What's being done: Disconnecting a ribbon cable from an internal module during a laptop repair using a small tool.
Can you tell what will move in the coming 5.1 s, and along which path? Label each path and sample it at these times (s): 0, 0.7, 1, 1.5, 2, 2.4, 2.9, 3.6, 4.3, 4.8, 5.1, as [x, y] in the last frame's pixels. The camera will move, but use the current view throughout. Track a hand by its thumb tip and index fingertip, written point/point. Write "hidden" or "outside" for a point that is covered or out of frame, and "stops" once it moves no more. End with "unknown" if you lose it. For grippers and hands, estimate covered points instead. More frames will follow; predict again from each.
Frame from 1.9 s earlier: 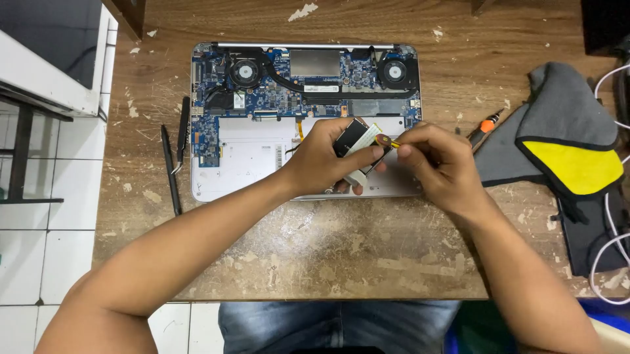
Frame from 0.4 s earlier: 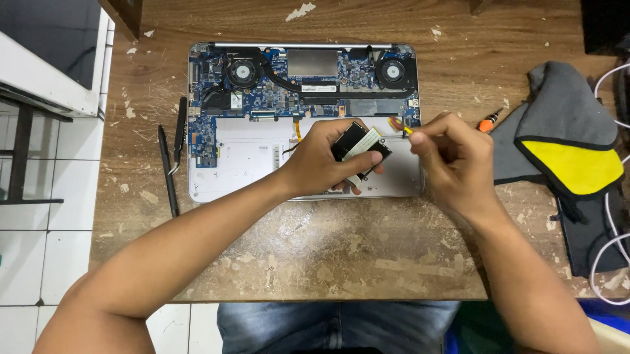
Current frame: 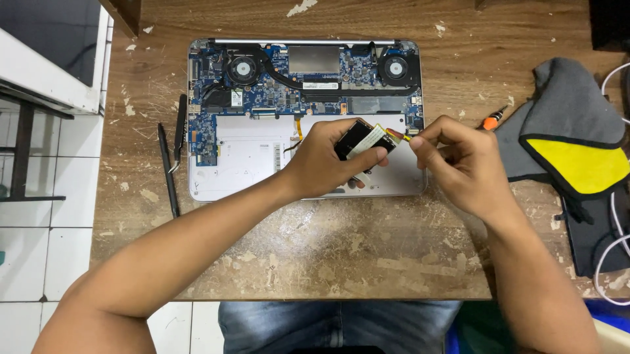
black module with white ribbon cable: [364, 147] [364, 149] [365, 150] [366, 149] [360, 141] stops
small yellow-handled tool: [408, 140] [400, 147] [398, 146] [396, 144] [405, 141] [415, 134] [406, 142] [401, 137] [402, 137] [406, 140] [411, 135]
left hand: [384, 150]/[384, 153] [386, 156]/[386, 154] [386, 158]/[387, 152] [387, 158]/[388, 151] [382, 143]/[383, 141] [372, 135]/[374, 131] [374, 141]/[376, 145] stops
right hand: [412, 140]/[412, 149] [408, 149]/[403, 159] [405, 150]/[402, 160] [400, 150]/[400, 159] [409, 146]/[408, 154] [417, 137]/[427, 150] [402, 143]/[408, 147] [395, 140]/[400, 144] [401, 141]/[408, 146] [407, 141]/[413, 147] [412, 134]/[419, 145]

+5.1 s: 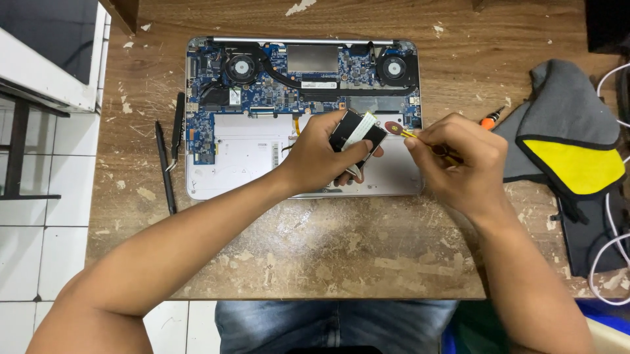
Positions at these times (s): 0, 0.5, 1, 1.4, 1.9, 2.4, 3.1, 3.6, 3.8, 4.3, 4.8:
black module with white ribbon cable: [357, 138] [358, 137] [358, 142] [359, 141] [352, 137] [351, 140] [356, 138] [369, 140] [370, 142] [375, 149] [375, 159]
small yellow-handled tool: [411, 136] [396, 151] [416, 144] [415, 136] [422, 134] [380, 167] [388, 160] [434, 119] [430, 128] [418, 130] [409, 140]
left hand: [370, 141]/[372, 144] [371, 141]/[372, 145] [374, 142]/[376, 146] [375, 146]/[378, 149] [364, 125]/[369, 115] [362, 115]/[371, 121] [364, 146]/[378, 116] [379, 151]/[373, 137] [379, 150]/[377, 147] [382, 157]/[378, 160] [382, 164]/[381, 170]
right hand: [412, 134]/[419, 146] [401, 154]/[406, 161] [415, 148]/[420, 157] [416, 143]/[420, 150] [426, 136]/[427, 144] [375, 166]/[388, 172] [388, 160]/[389, 164] [432, 118]/[442, 128] [431, 127]/[436, 137] [418, 130]/[422, 137] [409, 139]/[413, 148]

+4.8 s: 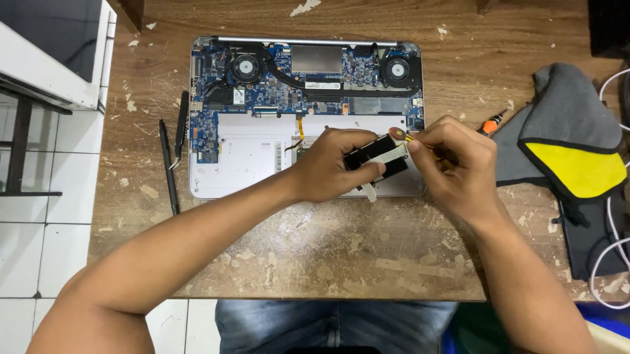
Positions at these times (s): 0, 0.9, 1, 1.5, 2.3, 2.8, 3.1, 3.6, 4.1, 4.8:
black module with white ribbon cable: [377, 159] [367, 161] [366, 161] [371, 169] [370, 154] [369, 144] [370, 151] [373, 163] stops
small yellow-handled tool: [411, 140] [401, 150] [398, 151] [401, 141] [402, 151] [414, 149] [412, 151] [398, 162] [403, 151] [406, 150]
left hand: [383, 163]/[382, 170] [386, 163]/[369, 175] [388, 165]/[370, 177] [398, 168]/[382, 179] [390, 160]/[387, 157] [383, 149]/[384, 142] [389, 163]/[387, 154] [393, 176]/[387, 170] [390, 162]/[379, 168] [391, 166]/[380, 171]
right hand: [411, 139]/[415, 148] [406, 154]/[403, 159] [404, 156]/[400, 158] [407, 144]/[400, 146] [411, 152]/[404, 161] [419, 149]/[416, 158] [416, 151]/[411, 159] [405, 161]/[400, 169] [404, 153]/[401, 156] [406, 152]/[409, 152]

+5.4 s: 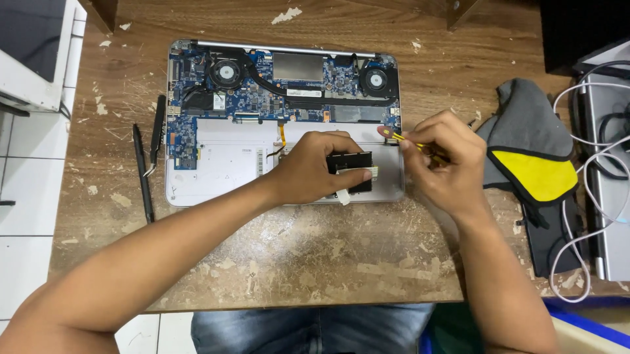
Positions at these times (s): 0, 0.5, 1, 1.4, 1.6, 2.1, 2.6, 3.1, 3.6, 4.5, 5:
black module with white ribbon cable: [350, 171] [356, 167] [350, 155] [351, 162] [354, 166] [359, 182] [360, 178] [361, 175] [361, 173] [361, 179] [362, 171]
small yellow-handled tool: [403, 140] [401, 144] [404, 147] [402, 162] [398, 167] [381, 173] [403, 154] [390, 153] [382, 155] [376, 160] [381, 153]
left hand: [369, 175]/[367, 167] [362, 171]/[374, 144] [361, 161]/[366, 148] [358, 171]/[361, 169] [364, 178]/[359, 180] [367, 190]/[352, 196] [371, 188]/[364, 181] [370, 187]/[362, 184] [373, 184]/[359, 184] [375, 185]/[367, 189] [371, 180]/[366, 180]
right hand: [403, 139]/[404, 140] [401, 145]/[405, 147] [400, 144]/[408, 152] [395, 157]/[404, 167] [390, 163]/[398, 173] [377, 169]/[382, 175] [398, 154]/[405, 155] [386, 150]/[397, 161] [387, 153]/[385, 162] [381, 159]/[382, 172] [388, 155]/[385, 165]

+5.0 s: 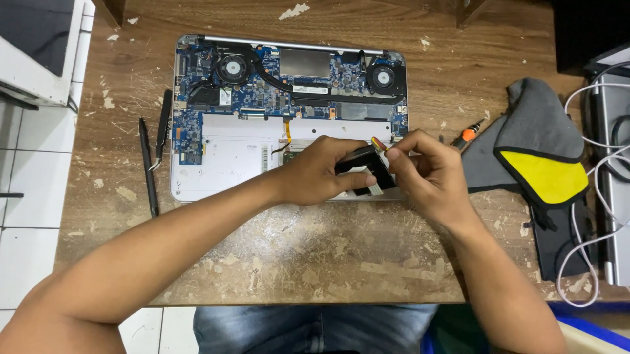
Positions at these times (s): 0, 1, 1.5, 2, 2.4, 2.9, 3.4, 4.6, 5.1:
black module with white ribbon cable: [365, 169] [362, 169] [359, 170] [354, 163] [359, 167] [361, 179] [360, 168] stops
small yellow-handled tool: [385, 151] [384, 154] [395, 150] [398, 139] [404, 185] [402, 188] [404, 187] [383, 153] [381, 154]
left hand: [375, 178]/[369, 178] [376, 173]/[367, 173] [368, 174]/[367, 174] [364, 166]/[363, 168] [380, 169]/[376, 167] [381, 184]/[383, 178] [379, 171]/[370, 171] [374, 159]/[369, 161] [372, 162]/[366, 165]
right hand: [392, 154]/[389, 163] [385, 152]/[383, 158] [398, 148]/[396, 152] [401, 142]/[398, 151] [388, 158]/[386, 171] [386, 161]/[382, 173] [388, 158]/[386, 169] [384, 159]/[383, 168] [382, 156]/[379, 163]

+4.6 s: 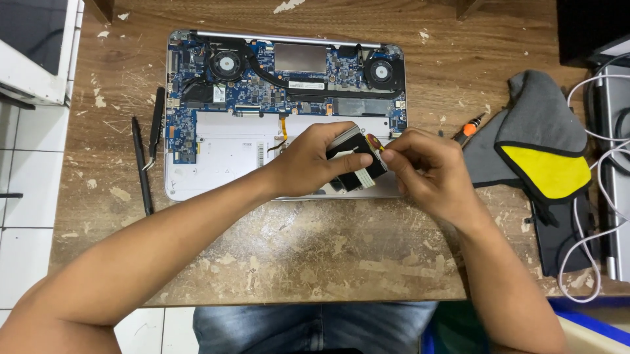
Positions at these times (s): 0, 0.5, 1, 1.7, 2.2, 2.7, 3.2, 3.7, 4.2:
black module with white ribbon cable: [354, 159] [354, 163] [348, 150] [340, 134] [347, 142] [356, 169] [356, 158] [348, 137] [357, 164]
small yellow-handled tool: [382, 149] [380, 150] [383, 150] [398, 144] [396, 144] [380, 151] [379, 147] [391, 138] [382, 145]
left hand: [372, 155]/[368, 157] [370, 159]/[365, 161] [366, 144]/[360, 152] [355, 124]/[354, 134] [359, 138]/[356, 147] [372, 168]/[368, 166] [353, 158]/[359, 157] [345, 140]/[364, 132] [365, 167]/[373, 155]
right hand: [383, 155]/[382, 164] [381, 152]/[377, 160] [384, 153]/[381, 160] [399, 145]/[397, 145] [397, 141]/[396, 147] [378, 148]/[379, 152] [379, 146]/[381, 149] [392, 142]/[393, 147] [381, 144]/[384, 150]

